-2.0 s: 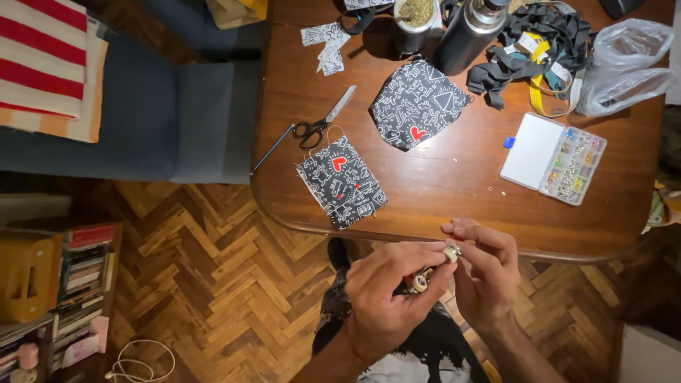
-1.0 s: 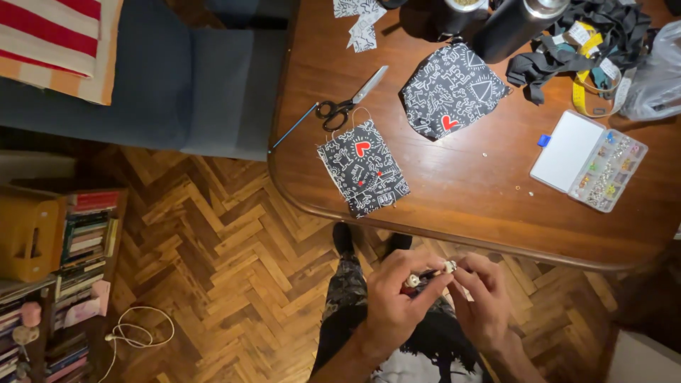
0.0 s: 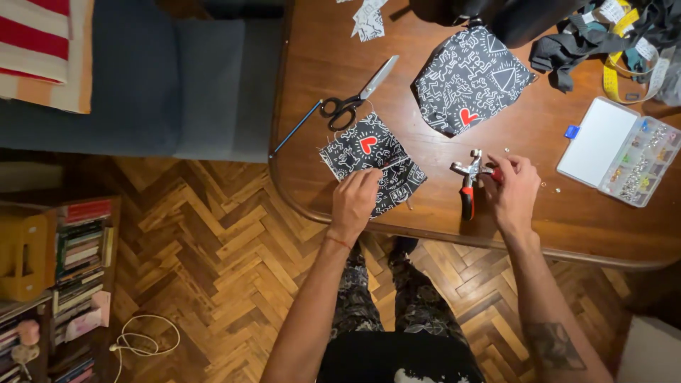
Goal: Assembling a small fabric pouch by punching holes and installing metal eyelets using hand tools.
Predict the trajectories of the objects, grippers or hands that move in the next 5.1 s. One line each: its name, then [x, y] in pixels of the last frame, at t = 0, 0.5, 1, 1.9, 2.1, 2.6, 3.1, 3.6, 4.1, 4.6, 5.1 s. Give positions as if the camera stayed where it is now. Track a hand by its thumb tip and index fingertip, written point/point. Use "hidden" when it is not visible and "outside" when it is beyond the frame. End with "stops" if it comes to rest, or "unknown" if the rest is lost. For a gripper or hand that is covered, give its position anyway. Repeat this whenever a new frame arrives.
square black patterned fabric pouch piece with red heart: [372, 163] [397, 192] [411, 277] outside outside [429, 234] [522, 229] [551, 233] [589, 246] [561, 231] [441, 197]
left hand: [376, 178]/[382, 173] [341, 218]/[348, 205] [391, 282]/[396, 258] outside outside [401, 264]/[388, 248] [506, 254]/[469, 238] [537, 263]/[512, 258] [573, 270]/[546, 258] [544, 255]/[514, 237] [420, 194]/[405, 190]
right hand: [482, 179]/[488, 159] [380, 250]/[363, 236] [410, 294]/[433, 284] outside outside [616, 253]/[609, 255] [630, 182]/[629, 183] [608, 171]/[605, 174] [674, 180]/[678, 185] outside outside

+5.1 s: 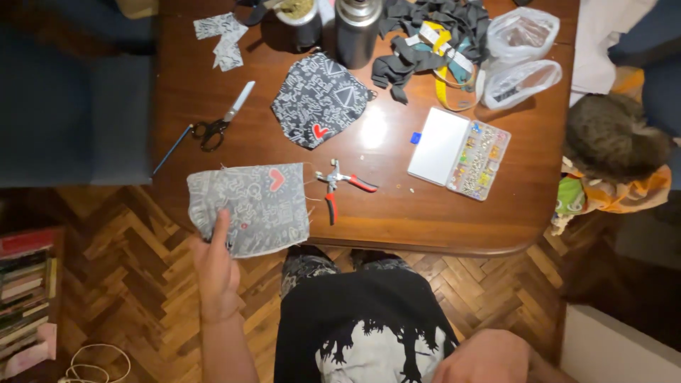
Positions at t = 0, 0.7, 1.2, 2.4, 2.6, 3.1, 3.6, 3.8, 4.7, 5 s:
red and black handled eyelet pliers: [338, 184] [338, 184] [335, 194] [284, 288] [275, 305] [257, 339] [257, 381] [269, 356] [271, 350] [253, 341]
left hand: [225, 208]/[223, 205] [217, 203]/[190, 191] [329, 204]/[317, 187] [287, 347]/[288, 341] [290, 373]/[295, 376] outside outside outside outside outside
right hand: outside [358, 205]/[362, 202] [341, 198]/[344, 195] [314, 350]/[313, 345] outside outside outside outside outside outside/[313, 374]

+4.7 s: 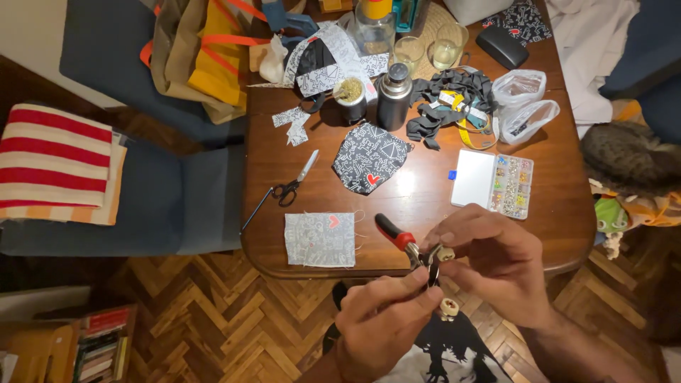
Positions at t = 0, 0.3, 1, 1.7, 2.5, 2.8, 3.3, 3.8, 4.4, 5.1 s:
red and black handled eyelet pliers: [414, 253] [403, 250] [393, 240] [389, 229] [397, 225] [395, 227] [396, 233] [372, 233] [330, 253] [317, 256]
left hand: [438, 295]/[436, 291] [435, 298]/[442, 289] [427, 288]/[436, 276] [422, 273]/[430, 265] [414, 261]/[416, 250] [410, 257]/[413, 246] [405, 259]/[405, 250] [386, 258]/[379, 244] [360, 266]/[353, 263] [272, 250]/[269, 233]
right hand: [441, 266]/[447, 242] [441, 264]/[451, 248] [442, 244]/[450, 233] [436, 234]/[441, 221] [416, 226]/[417, 206] [412, 221]/[410, 208] [407, 225]/[409, 212] [403, 292]/[377, 220] [362, 283]/[360, 252] [337, 277]/[333, 261]

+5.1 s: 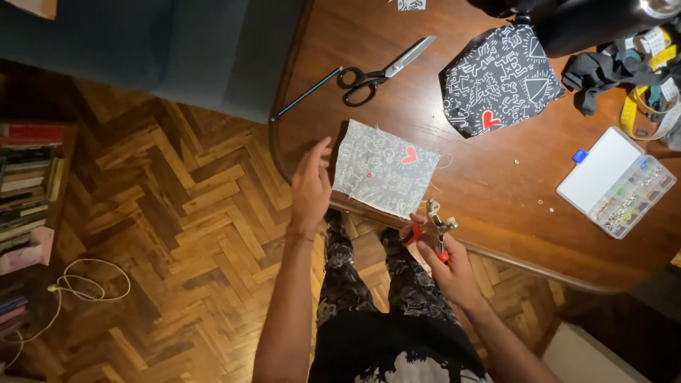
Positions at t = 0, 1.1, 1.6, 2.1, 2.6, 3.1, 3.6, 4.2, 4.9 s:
red and black handled eyelet pliers: [433, 233] [442, 225] [464, 229] [496, 179] [494, 179] [496, 151] stops
square black patterned fabric pouch piece with red heart: [384, 170] [384, 170] [384, 170] [384, 170] [389, 167] [390, 166] [384, 178] [382, 177] [383, 185]
left hand: [324, 165]/[330, 140] [437, 232]/[430, 219] [437, 238]/[440, 218] [354, 162]/[330, 136] [353, 147]/[364, 134] [375, 131]/[382, 120] [385, 137]/[389, 136] [380, 135]/[383, 135] [379, 151]/[379, 150]
right hand: [414, 244]/[412, 218] [421, 246]/[450, 214] [469, 255]/[460, 253] [479, 202]/[495, 201] [471, 202]/[490, 200] [461, 174]/[474, 163] [406, 136]/[405, 133] [398, 141]/[396, 128] [410, 155]/[407, 151]

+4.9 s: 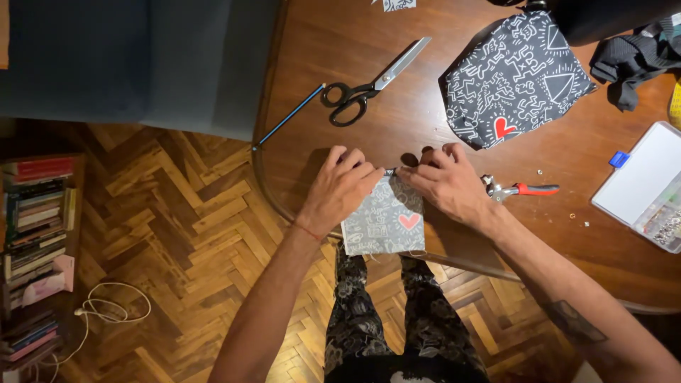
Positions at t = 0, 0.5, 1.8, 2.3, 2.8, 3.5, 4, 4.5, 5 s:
square black patterned fabric pouch piece with red heart: [383, 215] [381, 215] [386, 222] [389, 222] [384, 221] [382, 223] [380, 189] [369, 181] [369, 174]
left hand: [375, 180]/[374, 180] [376, 176]/[378, 178] [378, 191]/[375, 193] [380, 185]/[382, 186] [379, 187]/[381, 185] [376, 189]/[379, 188] [389, 229]/[393, 228] [386, 216]/[389, 224] [380, 209]/[381, 220]
right hand: [410, 182]/[406, 177] [406, 182]/[405, 174] [400, 186]/[397, 182] [399, 189]/[401, 177] [397, 190]/[402, 177] [397, 197]/[400, 185] [411, 232]/[416, 230] [407, 220]/[410, 218] [422, 224]/[435, 199]

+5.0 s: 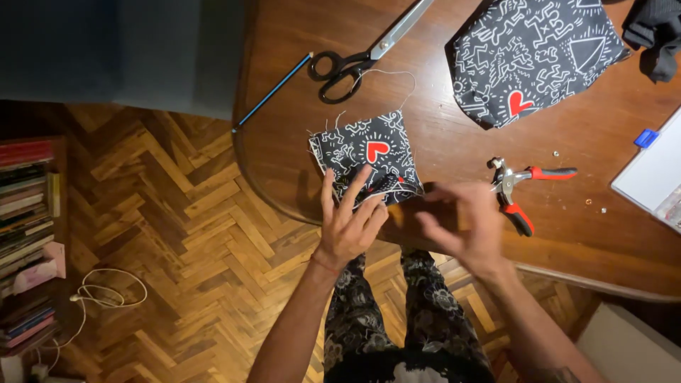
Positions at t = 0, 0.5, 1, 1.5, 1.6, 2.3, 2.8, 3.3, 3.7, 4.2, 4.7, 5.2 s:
red and black handled eyelet pliers: [514, 185] [514, 185] [482, 234] [432, 239] [431, 239] [434, 242] [438, 240] [437, 240] [429, 230] [430, 231] [440, 230] [443, 229]
square black patterned fabric pouch piece with red heart: [366, 160] [371, 161] [380, 154] [388, 148] [387, 148] [401, 153] [403, 158] [400, 159] [399, 154] [405, 157] [416, 153] [412, 157]
left hand: [379, 199]/[380, 211] [387, 198]/[380, 217] [398, 188]/[391, 207] [405, 185]/[397, 202] [405, 185]/[397, 201] [423, 216]/[417, 218] [427, 231]/[419, 231] [431, 231]/[424, 224] [408, 200]/[406, 204] [416, 202]/[420, 201] [427, 203]/[425, 199] [424, 204]/[424, 202]
right hand: [426, 214]/[441, 186] [490, 231]/[533, 172] [482, 261]/[489, 211] [434, 253]/[417, 228] [428, 251]/[422, 244] [430, 254]/[425, 236] [426, 245]/[427, 245] [424, 247]/[427, 252] [413, 241]/[413, 234] [416, 244]/[419, 240] stops

